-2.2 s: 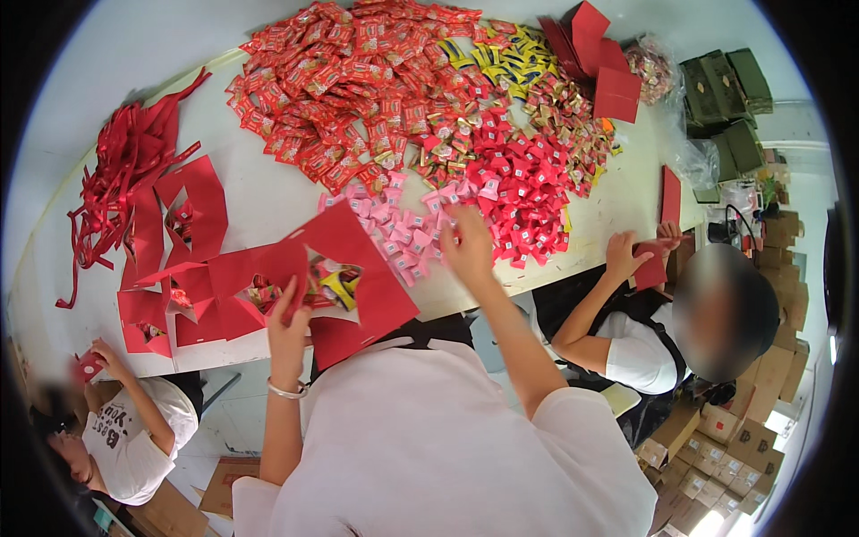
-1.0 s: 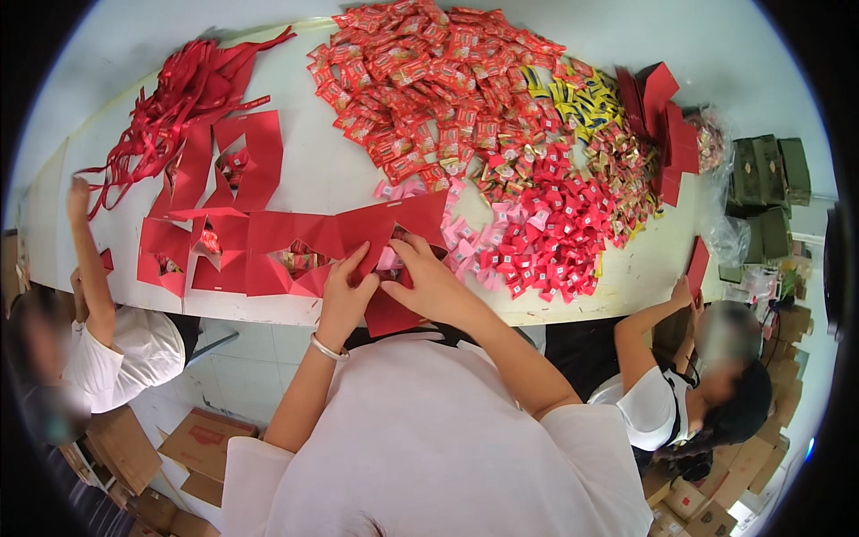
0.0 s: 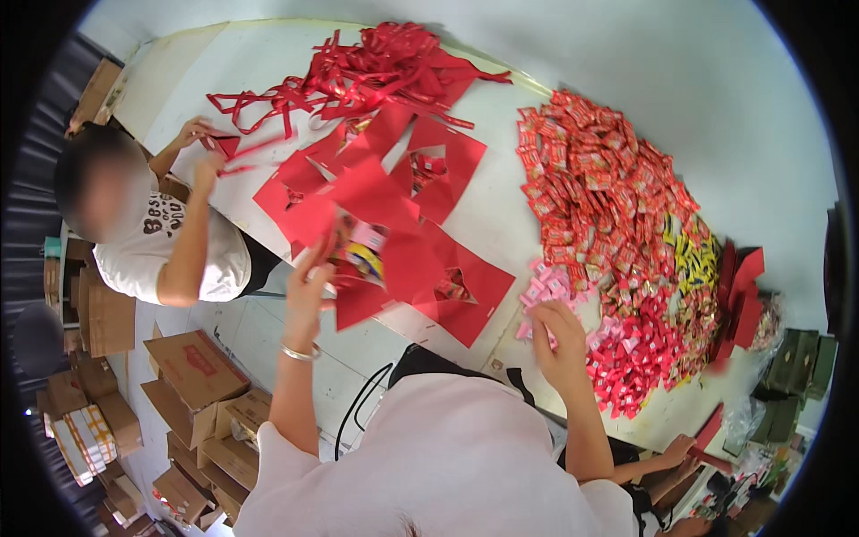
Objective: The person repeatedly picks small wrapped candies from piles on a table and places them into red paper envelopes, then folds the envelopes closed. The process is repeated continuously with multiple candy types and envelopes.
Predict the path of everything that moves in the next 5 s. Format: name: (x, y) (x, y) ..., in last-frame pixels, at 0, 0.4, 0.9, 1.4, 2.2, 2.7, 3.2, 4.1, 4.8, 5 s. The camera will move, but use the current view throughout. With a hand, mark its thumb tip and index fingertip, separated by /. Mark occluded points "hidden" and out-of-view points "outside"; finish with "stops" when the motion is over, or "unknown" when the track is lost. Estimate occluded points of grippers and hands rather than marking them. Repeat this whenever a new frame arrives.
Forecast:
red paper envelope: (365, 244) (291, 121) (305, 112) hidden hidden (302, 114) stops
red paper envelope: hidden hidden hidden (763, 318) (763, 316) (684, 302) (652, 366) (618, 351) (606, 346) (595, 335)
pink and red wrapped candies: (365, 236) (294, 119) hidden hidden hidden hidden hidden hidden hidden hidden
orange-red candy packets: hidden hidden hidden hidden hidden hidden hidden hidden (604, 237) (624, 246)
left hand: (331, 265)/(324, 238) (277, 135)/(280, 134) (312, 83)/(315, 82) (367, 125)/(355, 112) (552, 298)/(547, 281) (573, 259)/(562, 264) (543, 321)/(538, 299) (517, 329)/(521, 299) (498, 369)/(512, 348) (495, 365)/(506, 342)
right hand: (536, 324)/(532, 313) (522, 314)/(517, 304) (541, 318)/(542, 313) (635, 327)/(642, 320) (735, 310)/(735, 317) (585, 375)/(593, 348) (556, 375)/(577, 374) (562, 352)/(569, 360) (579, 246)/(599, 232) (611, 242)/(620, 238)

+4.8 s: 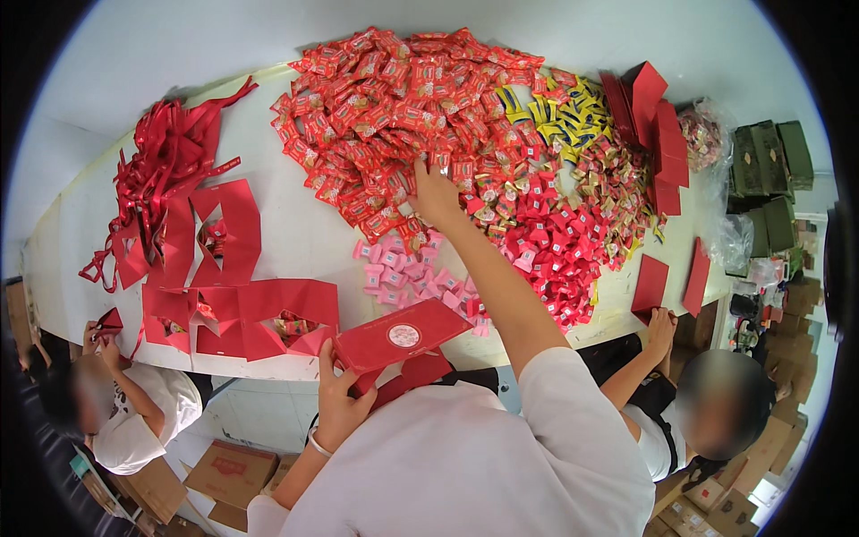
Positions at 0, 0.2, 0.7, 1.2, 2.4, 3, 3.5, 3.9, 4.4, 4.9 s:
red paper envelope: (403, 356) (390, 344) (404, 338) (472, 310) (532, 227) (511, 255) (517, 239) (523, 252) (518, 251) (523, 245)
orange-red candy packets: (432, 164) (458, 161) (441, 166) (569, 165) hidden (457, 303) (458, 286) (461, 293) (457, 288) (458, 284)
yellow and gold wrapped candies: hidden hidden hidden hidden hidden (543, 112) (589, 146) (619, 211) (588, 164) (575, 162)
left hand: (369, 383)/(368, 359) (368, 379)/(364, 353) (366, 372)/(362, 341) (401, 354)/(409, 323) (445, 270)/(440, 242) (433, 312)/(427, 279) (436, 293)/(430, 261) (439, 298)/(434, 266) (435, 297)/(428, 263) (436, 291)/(430, 259)
right hand: (410, 192)/(424, 162) (437, 168)/(451, 153) (420, 192)/(439, 168) (551, 165)/(555, 156) (452, 273)/(445, 252) (546, 135)/(539, 119) (589, 146)/(590, 130) (608, 198)/(606, 200) (582, 168)/(582, 155) (570, 171)/(580, 163)

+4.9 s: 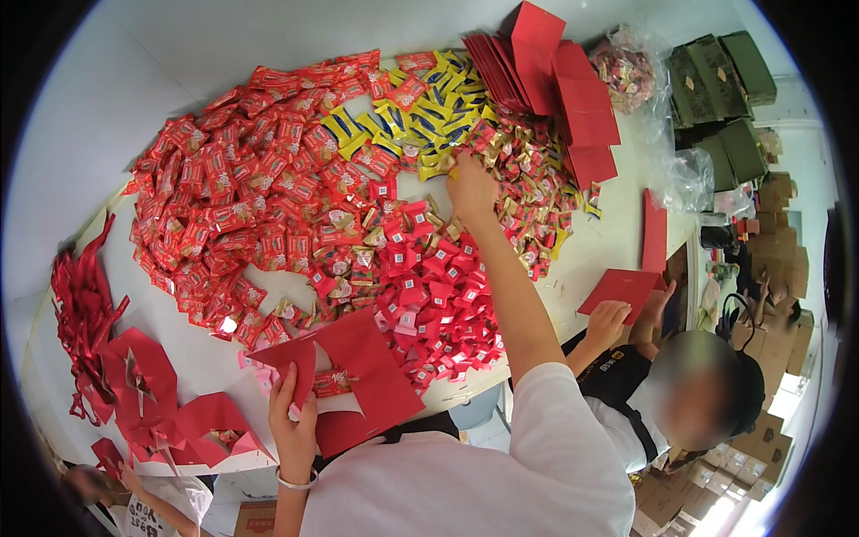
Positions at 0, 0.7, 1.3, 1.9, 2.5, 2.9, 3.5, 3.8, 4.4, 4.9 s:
red paper envelope: (340, 383) (344, 397) (328, 403) (289, 439) (269, 438) (275, 431) (283, 428) (264, 441) (167, 465) (192, 372)
yellow and gold wrapped candies: (456, 164) (339, 399) (325, 408) (291, 430) (263, 435) (271, 426) (263, 423) (259, 422) (162, 447) (200, 357)
pink and red wrapped candies: hidden hidden hidden (377, 365) (413, 333) (387, 320) (265, 451) (267, 452) (168, 480) (191, 390)
left hand: (310, 399)/(295, 367) (326, 404)/(318, 378) (304, 406)/(297, 382) (271, 447)/(256, 423) (246, 456)/(231, 434) (253, 450)/(237, 426) (269, 436)/(253, 411) (253, 450)/(243, 424) (169, 472)/(159, 450) (185, 368)/(187, 343)
right hand: (453, 177)/(464, 163) (358, 403)/(349, 388) (315, 411)/(320, 376) (381, 356)/(382, 339) (426, 308)/(414, 303) (381, 319)/(392, 307) (274, 442)/(266, 418) (295, 448)/(291, 436) (195, 470)/(191, 466) (224, 375)/(219, 370)

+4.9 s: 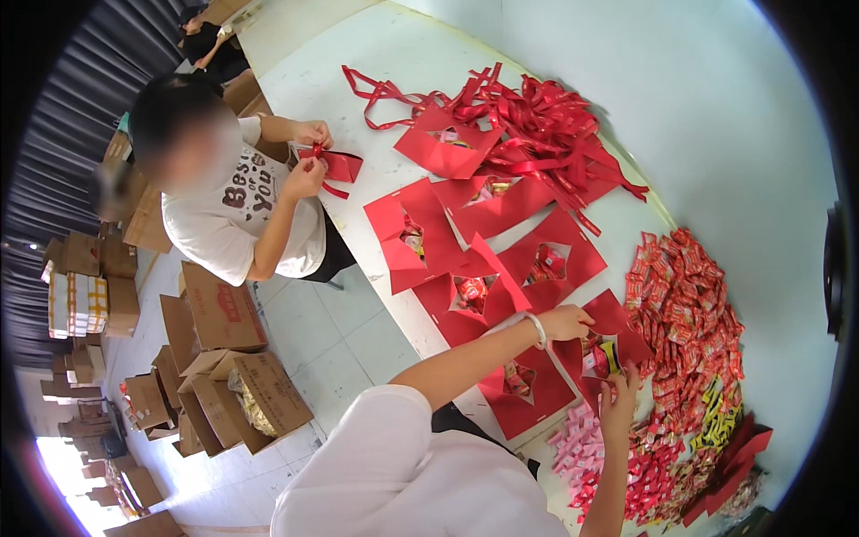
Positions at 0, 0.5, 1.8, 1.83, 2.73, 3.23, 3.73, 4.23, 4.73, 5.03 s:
red paper envelope: (601, 352) (585, 319) stops
red paper envelope: hidden hidden hidden hidden (752, 440) (735, 465) (610, 440) (605, 434) (570, 397) (476, 420)
pink and red wrapped candies: (597, 360) hidden (577, 321) stops
left hand: (585, 332)/(592, 322) (566, 308)/(567, 304) (599, 470)/(612, 461) (598, 472)/(610, 464) (608, 469)/(616, 463) (626, 476)/(630, 465) (603, 434)/(599, 425) (476, 308)/(466, 290) (541, 398)/(530, 336) (541, 408)/(539, 353)
right hand: (606, 385)/(611, 380) (579, 340)/(586, 333) (675, 461)/(686, 455) (676, 463)/(688, 457) (717, 457)/(731, 452) (721, 470)/(732, 463) (595, 479)/(622, 457) (633, 445)/(640, 430) (596, 420)/(606, 406) (499, 472)/(490, 464)

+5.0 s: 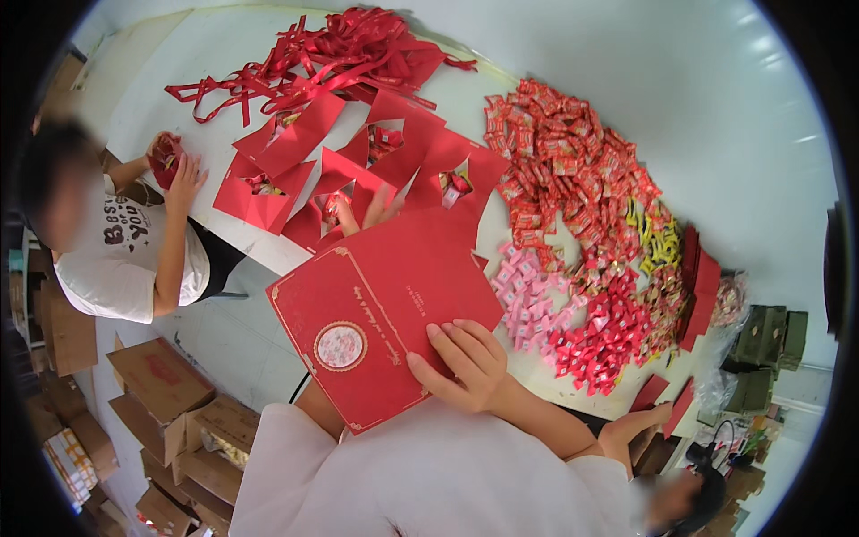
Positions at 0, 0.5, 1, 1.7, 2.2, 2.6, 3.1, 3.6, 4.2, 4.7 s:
red paper envelope: (383, 315) (479, 238) (470, 217) (486, 214) (519, 240) (512, 279) (518, 309) (526, 334) (537, 321) (505, 344)
left hand: (446, 276)/(418, 228) (313, 228)/(286, 208) (410, 326)/(390, 274) (376, 261)/(364, 227) (476, 251)/(421, 162) (506, 285)/(501, 206) (495, 309)/(512, 263) (511, 332)/(522, 280) (501, 322)/(515, 286) (479, 345)/(488, 314)
right hand: (435, 357)/(417, 349) (499, 283)/(494, 265) (487, 288)/(472, 276) (506, 270)/(497, 259) (581, 242)/(586, 220) (546, 282)/(548, 269) (548, 299)/(558, 285) (515, 350)/(518, 333) (562, 327)/(575, 319) (549, 327)/(549, 303)

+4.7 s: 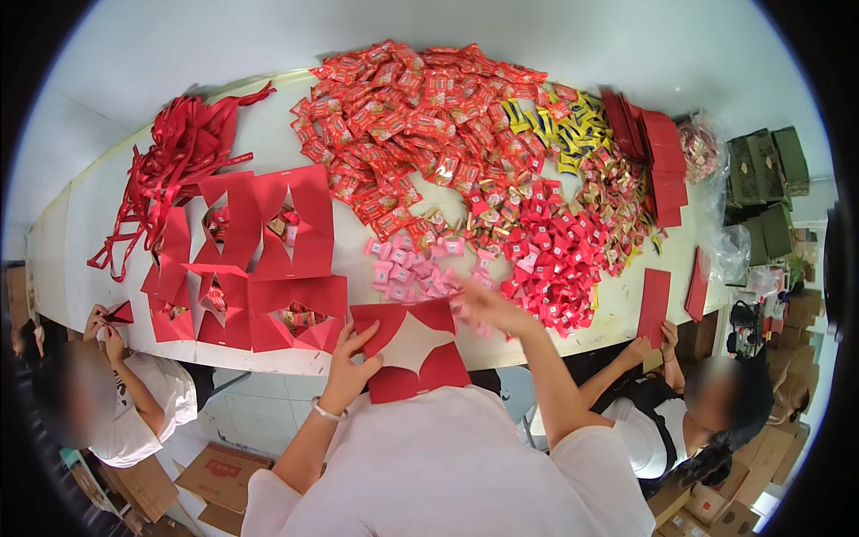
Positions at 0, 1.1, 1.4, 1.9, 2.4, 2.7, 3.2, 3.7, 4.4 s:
red paper envelope: (409, 346) (405, 346) (395, 327) (400, 299) (417, 313) (421, 314) (459, 336) (463, 318) (478, 307)
orange-red candy packets: hidden (383, 145) (411, 138) (418, 302) (421, 319) (435, 327) (458, 340) (464, 321) (479, 307)
yellow and gold wrapped candies: hidden hidden hidden hidden hidden hidden hidden (535, 118) (621, 178)
left hand: (380, 360)/(378, 325) (383, 365)/(378, 325) (372, 345)/(365, 307) (385, 311)/(374, 277) (393, 322)/(385, 290) (398, 329)/(397, 296) (429, 340)/(428, 306) (440, 329)/(429, 299) (451, 315)/(448, 280)
right hand: (455, 305)/(451, 275) (370, 177)/(376, 151) (396, 155)/(402, 136) (421, 313)/(415, 291) (412, 320)/(405, 287) (421, 334)/(409, 303) (538, 214)/(540, 200) (534, 136)/(532, 122) (612, 164)/(609, 171)

